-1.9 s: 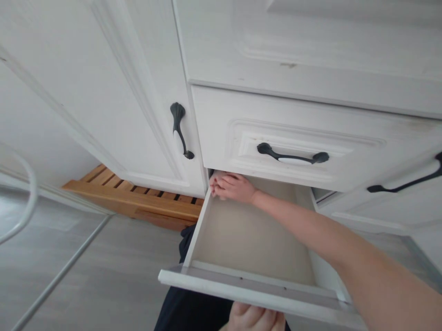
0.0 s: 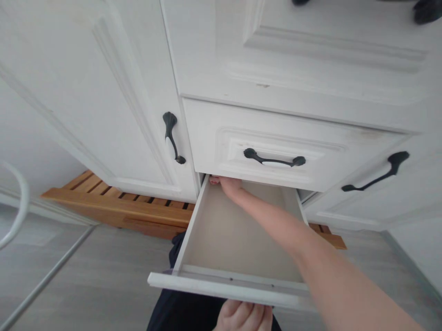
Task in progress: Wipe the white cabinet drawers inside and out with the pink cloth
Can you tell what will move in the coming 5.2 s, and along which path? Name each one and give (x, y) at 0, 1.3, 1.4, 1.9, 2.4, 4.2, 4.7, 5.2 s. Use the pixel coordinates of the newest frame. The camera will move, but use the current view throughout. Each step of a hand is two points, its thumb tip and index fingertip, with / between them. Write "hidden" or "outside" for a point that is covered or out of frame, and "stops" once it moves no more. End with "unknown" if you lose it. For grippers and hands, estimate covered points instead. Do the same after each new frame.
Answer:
pink cloth: (215, 181) (229, 186) (226, 194) (237, 249) (246, 194) (229, 250) (209, 257) (286, 270)
white drawer with black handle: (238, 248) (240, 250) (243, 251) (249, 260) (247, 252) (254, 248) (246, 253) (247, 250)
left hand: (267, 304)/(268, 309) (264, 308)/(270, 309) (264, 307)/(270, 310) (264, 314)/(270, 309) (263, 313)/(269, 312) (264, 301)/(268, 305) (270, 309)/(269, 310) (266, 318)/(272, 310)
right hand: (211, 181)/(213, 179) (232, 187)/(227, 188) (232, 197)/(228, 197) (256, 251)/(246, 250) (249, 198)/(247, 199) (236, 261)/(232, 249) (203, 265)/(210, 259) (294, 273)/(289, 272)

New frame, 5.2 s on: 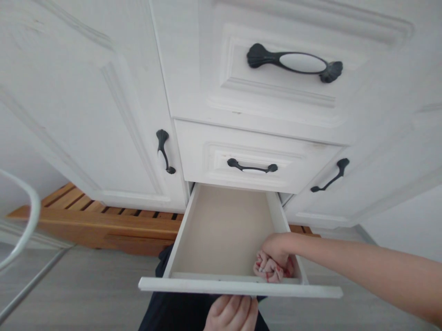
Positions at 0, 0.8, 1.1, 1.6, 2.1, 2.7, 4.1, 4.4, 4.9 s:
pink cloth: (271, 268) (141, 295) (236, 293) (350, 307) (299, 248) (263, 206) (284, 217) (214, 197) (199, 204)
white drawer with black handle: (235, 250) (238, 238) (233, 241) (236, 247) (236, 244) (238, 207) (240, 203) stops
left hand: (251, 309)/(258, 303) (252, 310)/(257, 302) (251, 311)/(256, 307) (252, 320)/(259, 304) (251, 299)/(258, 290) (210, 279)/(219, 260) (207, 267)/(212, 254) (209, 268)/(214, 255) (204, 268)/(210, 254)
right hand: (278, 270)/(273, 268) (167, 277)/(140, 292) (259, 283)/(245, 303) (358, 319)/(357, 326) unknown

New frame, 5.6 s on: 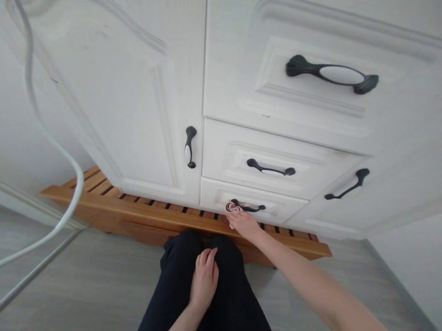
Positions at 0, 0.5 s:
pink cloth: (234, 209) (276, 215)
right hand: (231, 220)/(226, 215) (271, 225)/(263, 221)

